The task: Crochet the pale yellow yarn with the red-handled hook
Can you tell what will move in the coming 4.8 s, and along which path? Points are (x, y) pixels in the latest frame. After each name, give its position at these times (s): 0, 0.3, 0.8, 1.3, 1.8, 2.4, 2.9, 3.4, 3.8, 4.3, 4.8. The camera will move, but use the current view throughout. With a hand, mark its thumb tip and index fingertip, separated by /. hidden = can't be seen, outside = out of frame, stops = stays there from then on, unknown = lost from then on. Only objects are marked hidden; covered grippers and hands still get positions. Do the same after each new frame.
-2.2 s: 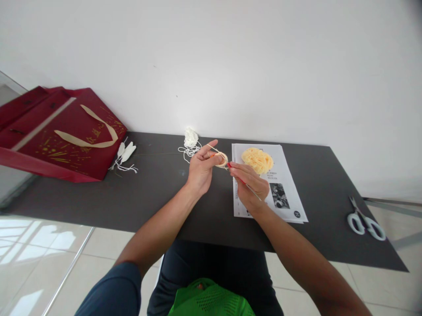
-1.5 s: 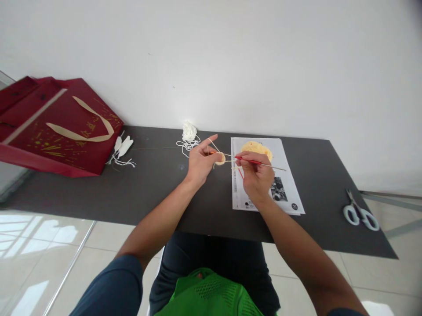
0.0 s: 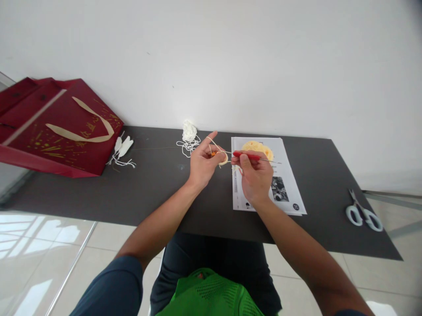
red-handled crochet hook: (251, 157) (239, 173) (254, 154) (259, 154) (259, 156) (255, 153) (248, 152) (250, 154) (256, 156) (254, 159) (242, 173)
left hand: (227, 153)/(217, 132) (223, 149)/(215, 134) (228, 155)/(222, 138) (225, 159)/(224, 140) (221, 161)/(225, 147) (224, 161)/(227, 150) (228, 157)/(228, 149) (227, 156)/(220, 134) (224, 155)/(219, 135) (224, 154)/(218, 137) (222, 150)/(213, 138)
right hand: (243, 155)/(243, 153) (230, 171)/(228, 163) (248, 151)/(249, 151) (251, 153)/(254, 153) (248, 155)/(252, 155) (250, 152)/(254, 152) (245, 150)/(245, 150) (245, 151)/(246, 152) (248, 155)/(252, 155) (244, 158)/(248, 157) (232, 169)/(231, 164)

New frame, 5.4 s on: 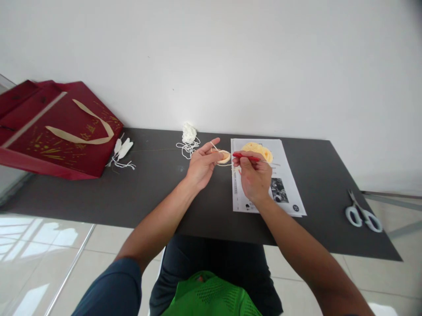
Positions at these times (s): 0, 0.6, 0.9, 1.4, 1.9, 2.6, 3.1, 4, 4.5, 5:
red-handled crochet hook: (250, 158) (254, 164) (258, 157) (260, 158) (247, 155) (245, 168) (246, 159) (257, 153) stops
left hand: (225, 155)/(220, 139) (225, 159)/(218, 141) (223, 161)/(221, 141) (223, 160)/(223, 147) (225, 155)/(224, 150) (226, 153)/(215, 136) (225, 154)/(218, 137) (225, 158)/(221, 137) stops
right hand: (240, 157)/(241, 154) (243, 162)/(244, 162) (247, 155)/(252, 156) (249, 156)/(255, 156) (243, 152)/(244, 153) (233, 165)/(233, 157) (237, 158)/(237, 154) (251, 152)/(254, 153) stops

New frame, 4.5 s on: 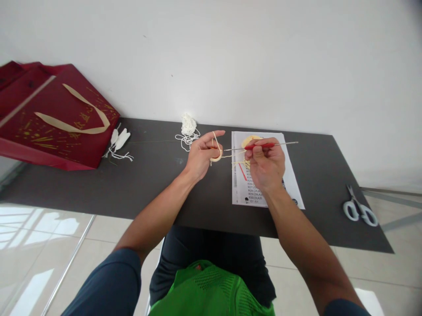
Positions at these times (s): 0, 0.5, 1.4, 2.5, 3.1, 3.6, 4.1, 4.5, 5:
red-handled crochet hook: (262, 146) (262, 147) (260, 151) (259, 151) (259, 149) (260, 149) (255, 156) (239, 168) (241, 164)
left hand: (221, 154)/(224, 133) (225, 150)/(223, 131) (225, 149)/(222, 132) (224, 148)/(218, 128) (224, 147)/(218, 128) (228, 147)/(208, 118) (222, 145)/(208, 122) (220, 143)/(205, 127) (221, 142)/(210, 128)
right hand: (255, 145)/(258, 146) (255, 146)/(259, 147) (249, 151)/(254, 150) (249, 151)/(253, 149) (251, 150)/(256, 148) (253, 148)/(257, 148) (244, 155)/(246, 152) (232, 166)/(227, 161) (231, 163)/(230, 156)

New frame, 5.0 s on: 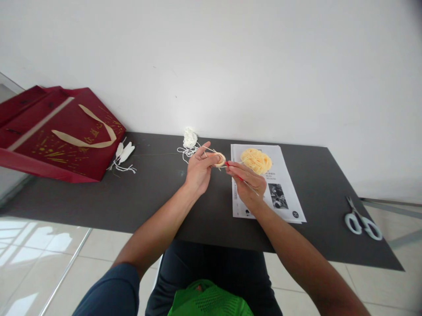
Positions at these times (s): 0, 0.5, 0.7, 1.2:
red-handled crochet hook: (240, 177) (255, 163) (254, 169) (254, 165)
small pale yellow crochet piece: (220, 160) (226, 168) (225, 170) (220, 169)
left hand: (221, 156)/(211, 142) (228, 164)/(215, 141) (227, 166)/(215, 143) (220, 168)/(217, 141)
right hand: (231, 175)/(230, 169) (245, 164)/(248, 162) (242, 167)/(243, 167) (245, 164)/(247, 164)

